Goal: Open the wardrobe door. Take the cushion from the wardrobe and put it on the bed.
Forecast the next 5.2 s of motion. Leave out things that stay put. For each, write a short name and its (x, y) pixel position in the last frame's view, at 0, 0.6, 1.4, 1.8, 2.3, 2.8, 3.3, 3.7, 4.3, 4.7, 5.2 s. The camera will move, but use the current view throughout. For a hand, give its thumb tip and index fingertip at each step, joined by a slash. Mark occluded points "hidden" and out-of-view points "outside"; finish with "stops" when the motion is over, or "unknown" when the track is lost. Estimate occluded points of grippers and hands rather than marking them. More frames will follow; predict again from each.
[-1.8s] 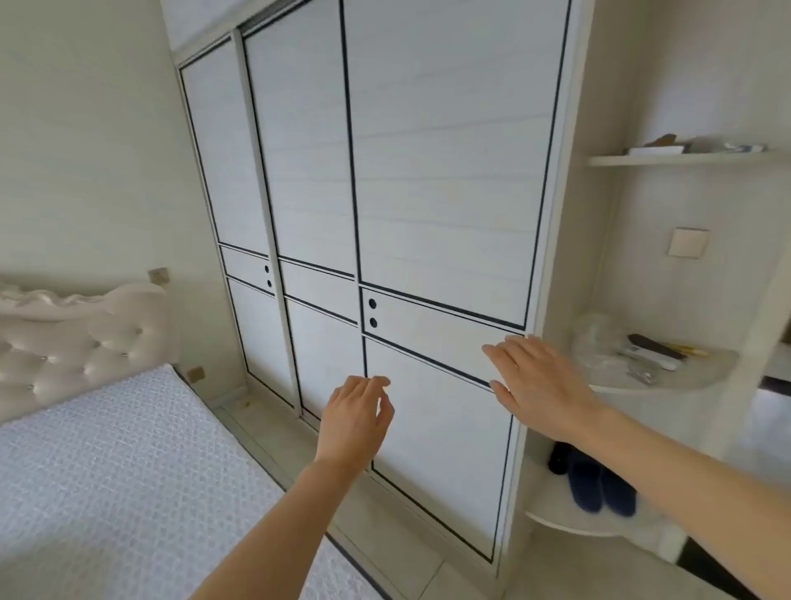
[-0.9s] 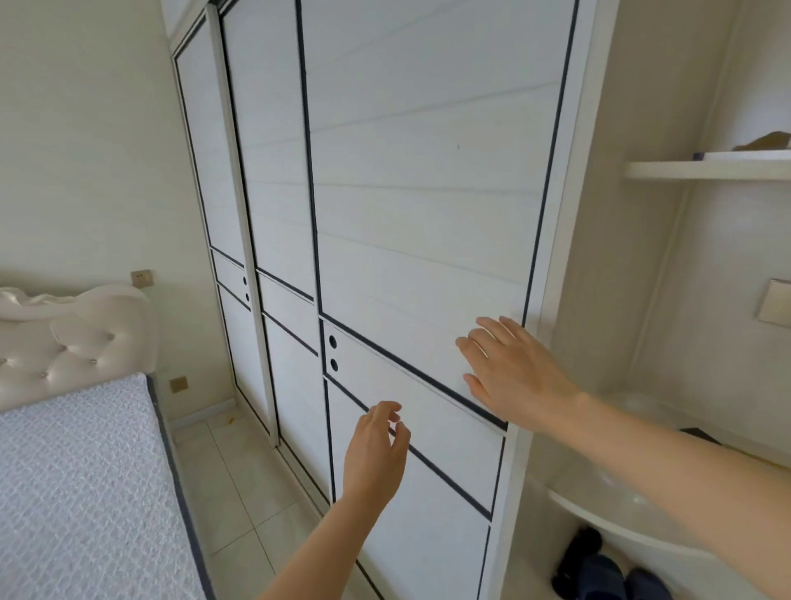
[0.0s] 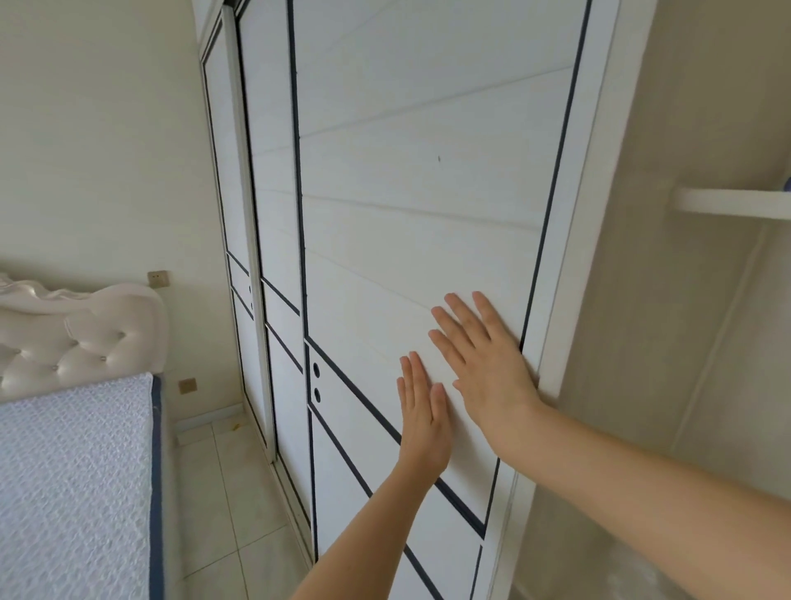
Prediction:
white sliding wardrobe door with black trim: (402, 285) (387, 286) (340, 266) (313, 252) (288, 242) (279, 236) (272, 238) (279, 264) stops
pale pink cushion with blue quilted panel: hidden hidden (393, 292) (393, 292) (393, 292) (393, 292) (393, 292) (393, 292) (393, 292) (393, 292) (440, 330)
left hand: (435, 383)/(415, 353) (407, 362)/(388, 335) (351, 318)/(338, 300) (324, 299)/(314, 284) (297, 280)/(291, 268) (290, 276)/(285, 266) (292, 277)/(286, 265) (271, 273)/(282, 272) (363, 326)/(370, 318) (415, 335)/(421, 326) (426, 342)/(437, 332)
right hand: (445, 379)/(423, 321) (412, 358)/(390, 306) (349, 310)/(332, 274) (323, 294)/(307, 262) unknown

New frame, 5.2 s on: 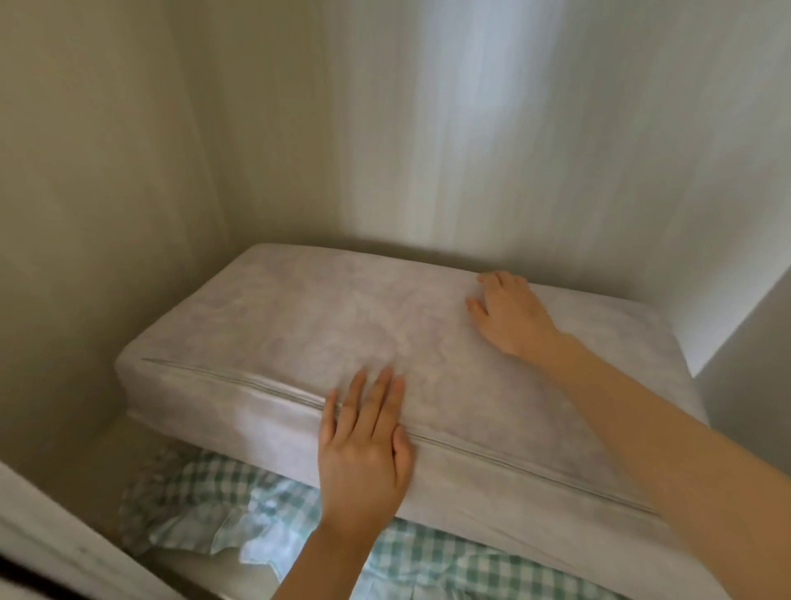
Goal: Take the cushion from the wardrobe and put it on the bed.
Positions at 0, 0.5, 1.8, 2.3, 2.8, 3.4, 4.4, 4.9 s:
pale pink cushion with blue quilted panel: (414, 384) (413, 378) outside outside outside outside hidden hidden
left hand: (395, 423)/(399, 381) (392, 430)/(390, 395) outside/(294, 578) outside outside unknown
right hand: (473, 298)/(486, 281) (461, 282)/(485, 286) outside (479, 572)/(482, 567) (501, 570)/outside outside unknown

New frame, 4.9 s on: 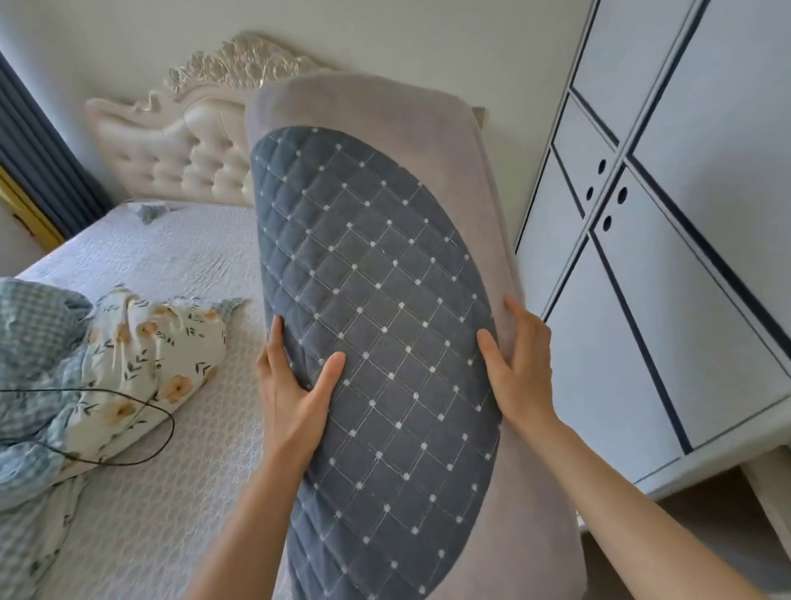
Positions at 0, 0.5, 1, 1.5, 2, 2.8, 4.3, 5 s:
pale pink cushion with blue quilted panel: (402, 346) (416, 299) (406, 261) (375, 224) (354, 225) (361, 259) (331, 265) (331, 259)
left hand: (341, 356)/(278, 312) (406, 253)/(354, 232) (396, 202)/(354, 192) (364, 164)/(329, 160) (348, 158)/(319, 162) (329, 214)/(314, 227) (348, 237)/(331, 256) (351, 235)/(337, 246)
right hand: (484, 329)/(509, 298) (489, 246)/(503, 229) (460, 195)/(468, 183) (410, 157)/(416, 148) (382, 148)/(377, 140) (345, 183)/(342, 182) (392, 216)/(402, 226) (392, 216)/(399, 225)

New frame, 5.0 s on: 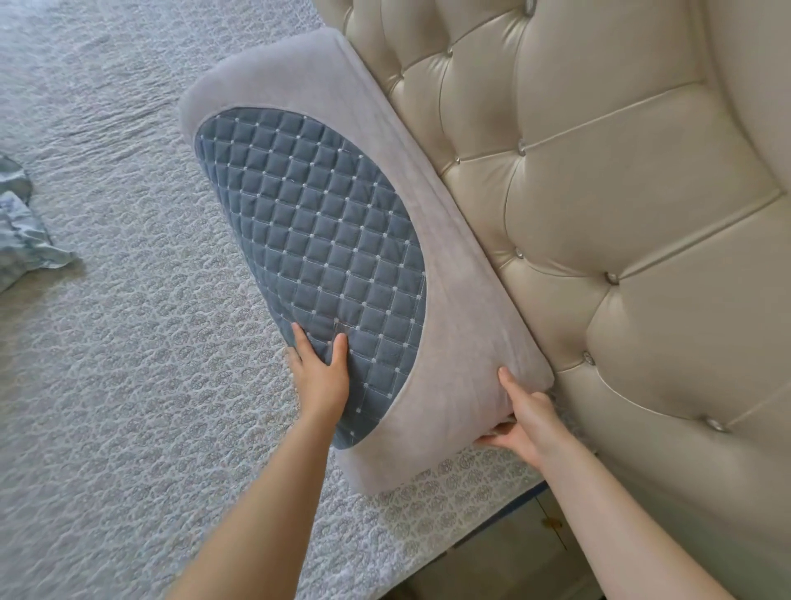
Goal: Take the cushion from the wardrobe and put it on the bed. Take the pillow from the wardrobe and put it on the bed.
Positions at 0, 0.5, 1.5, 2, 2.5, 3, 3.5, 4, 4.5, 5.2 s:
left hand: (340, 333)/(292, 322) (346, 457)/(350, 428) outside unknown
right hand: (495, 373)/(501, 387) (465, 428)/(482, 399) outside unknown

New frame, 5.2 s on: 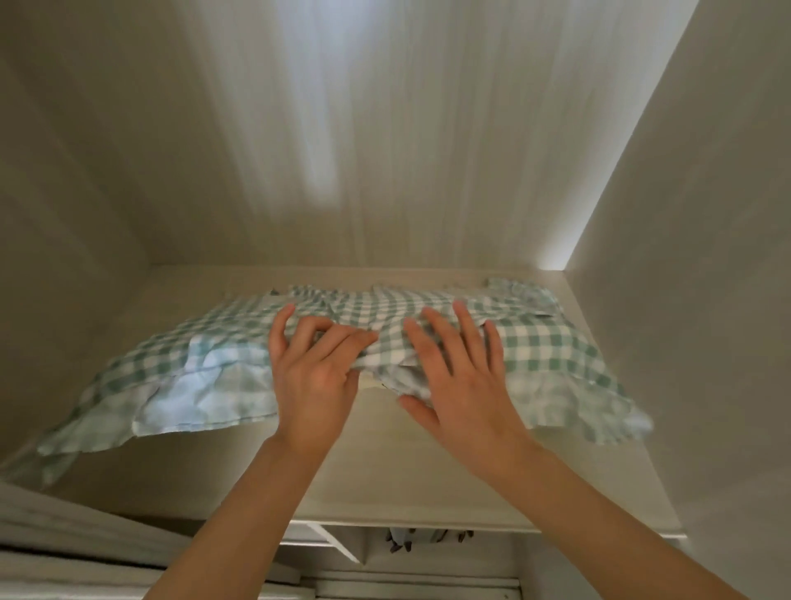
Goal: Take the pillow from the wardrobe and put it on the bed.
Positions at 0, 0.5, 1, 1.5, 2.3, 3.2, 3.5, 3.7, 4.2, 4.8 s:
floral pillow with green gingham back and ruffle: (352, 346) (381, 339) (389, 307) (402, 388) (407, 418) outside outside hidden hidden hidden
left hand: (338, 343)/(362, 329) (377, 267)/(361, 235) (368, 370)/(348, 309) (342, 359)/(288, 349) (353, 379)/(298, 382) outside unknown
right hand: (401, 393)/(413, 321) (391, 321)/(421, 238) (405, 253)/(439, 207) (453, 311)/(468, 290) (453, 361)/(474, 353) (490, 527)/(494, 457) outside outside unknown

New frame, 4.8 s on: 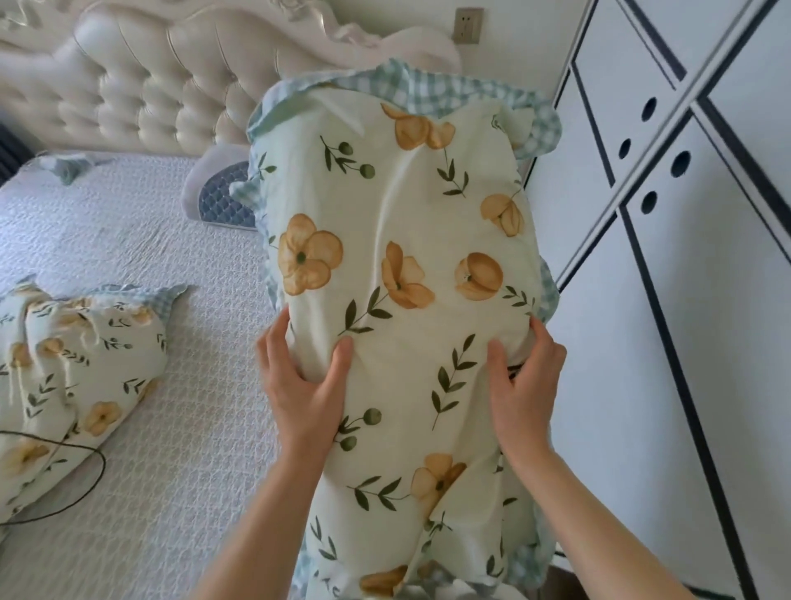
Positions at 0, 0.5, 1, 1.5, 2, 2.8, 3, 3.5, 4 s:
floral pillow with green gingham back and ruffle: (408, 328) (434, 221) (411, 149) (393, 120) (406, 109) (342, 134) (327, 132) (302, 160) (304, 169)
left hand: (347, 339)/(290, 305) (406, 215)/(353, 201) (385, 135)/(353, 124) (372, 101)/(343, 84) (398, 76)/(367, 52) (337, 92)/(330, 80) (321, 92)/(315, 82) (305, 181)/(304, 182) (317, 185)/(313, 208)
right hand: (495, 339)/(530, 313) (499, 226)/(519, 209) (458, 161)/(476, 150) (436, 138)/(449, 131) (441, 140)/(441, 136) (378, 127)/(380, 163) (358, 127)/(357, 159) (319, 131)/(326, 161) (302, 122)/(298, 123)

